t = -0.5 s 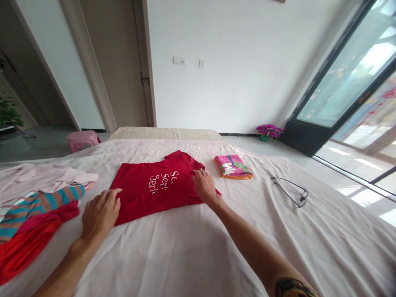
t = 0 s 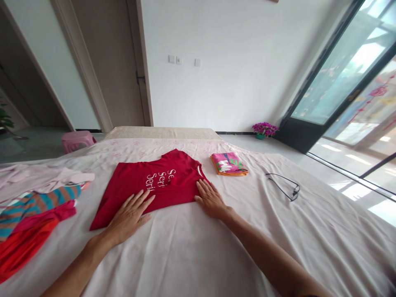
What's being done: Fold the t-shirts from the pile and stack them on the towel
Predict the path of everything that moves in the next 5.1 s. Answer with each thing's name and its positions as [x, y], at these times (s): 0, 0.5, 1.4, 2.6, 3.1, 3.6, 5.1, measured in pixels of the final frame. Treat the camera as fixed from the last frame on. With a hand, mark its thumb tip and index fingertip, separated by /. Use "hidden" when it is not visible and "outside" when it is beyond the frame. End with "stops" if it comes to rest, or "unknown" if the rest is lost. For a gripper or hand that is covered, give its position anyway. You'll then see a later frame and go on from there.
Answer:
red t-shirt with white lettering: [156, 183] [157, 184] [158, 183] [157, 183] [157, 184] [158, 184] [157, 196]
left hand: [149, 216]/[154, 198] [137, 214]/[140, 206] [137, 214]/[138, 209] [147, 219]/[152, 213] [132, 205]/[136, 205] [111, 197]/[109, 195] [101, 237]/[111, 232]
right hand: [196, 198]/[195, 184] [218, 197]/[217, 192] [223, 197]/[217, 189] [217, 189]/[219, 195] [208, 197]/[205, 188] [208, 199]/[203, 189] [219, 213]/[210, 212]

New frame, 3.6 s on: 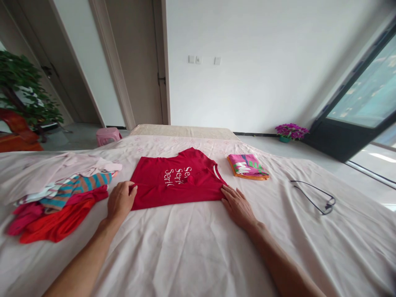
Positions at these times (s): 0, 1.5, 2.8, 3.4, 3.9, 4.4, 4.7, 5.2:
red t-shirt with white lettering: [175, 179] [175, 190] [175, 192] [175, 192] [172, 200] stops
left hand: [135, 187]/[134, 185] [128, 220]/[135, 217] [140, 165]/[142, 164] [140, 166]/[138, 166] [133, 189]/[134, 188] [126, 197]/[128, 194] [125, 198]/[126, 196] [191, 216]/[197, 206]
right hand: [224, 199]/[219, 189] [236, 216]/[227, 213] [205, 159]/[205, 158] [201, 156]/[200, 157] [209, 189]/[209, 188] [219, 194]/[213, 193] [221, 207]/[211, 204] [228, 192]/[217, 185]

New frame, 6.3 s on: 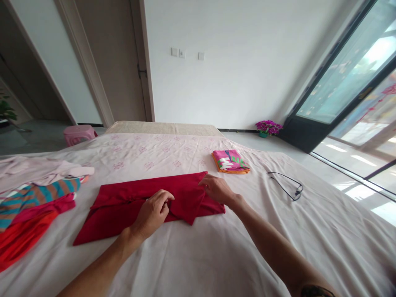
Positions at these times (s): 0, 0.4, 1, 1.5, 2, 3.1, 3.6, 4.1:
left hand: [163, 204]/[173, 201] [170, 196]/[171, 194] [167, 169]/[168, 169] [168, 166]/[166, 167] [165, 197]/[173, 198] [94, 196]/[100, 194] [123, 200]/[133, 198] [188, 205]/[193, 191]
right hand: [208, 187]/[198, 186] [205, 189]/[199, 191] [198, 166]/[190, 160] [192, 157]/[188, 157] [207, 190]/[200, 190] [200, 195]/[193, 196] [216, 170]/[213, 174] [207, 175]/[205, 172]

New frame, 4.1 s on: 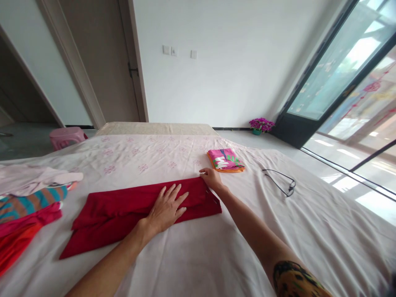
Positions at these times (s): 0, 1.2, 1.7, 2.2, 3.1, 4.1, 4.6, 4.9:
left hand: [184, 207]/[189, 193] [111, 207]/[112, 193] [68, 216]/[75, 205] [81, 226]/[88, 209] unknown
right hand: [202, 175]/[200, 172] [186, 193]/[190, 179] [185, 193]/[189, 180] [186, 192]/[189, 180] [176, 192]/[175, 180] [184, 190]/[183, 178] [190, 187]/[189, 177] [196, 182]/[193, 175]

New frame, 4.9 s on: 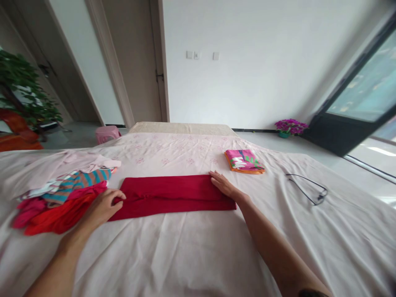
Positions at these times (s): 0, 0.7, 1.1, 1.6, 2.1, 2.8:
red t-shirt with white lettering: [172, 195] [172, 195] [179, 195] [175, 195] [179, 178] [180, 180]
left hand: [120, 202]/[123, 199] [163, 197]/[164, 184] [141, 184]/[140, 178] [134, 185]/[127, 188] [137, 169]/[133, 168] [176, 176]/[175, 168]
right hand: [213, 179]/[209, 172] [212, 198]/[213, 183] [225, 181]/[224, 176] [218, 183]/[222, 183] [222, 167]/[223, 165] [193, 174]/[194, 166]

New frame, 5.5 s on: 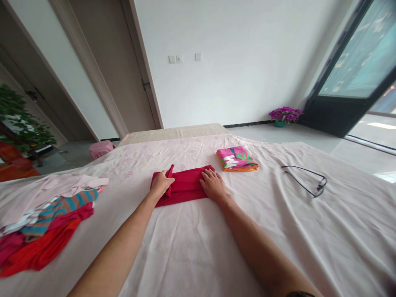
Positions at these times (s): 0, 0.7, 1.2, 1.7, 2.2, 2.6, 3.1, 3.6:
red t-shirt with white lettering: [181, 186] [187, 184] [186, 186] [186, 186] [186, 186] [186, 186] [169, 193] [172, 190]
right hand: [202, 180]/[202, 173] [201, 180]/[201, 173] [202, 180]/[201, 173] [175, 182]/[176, 172] [180, 185]/[182, 173] [180, 186]/[183, 174] [165, 197]/[168, 182] [177, 172]/[172, 177]

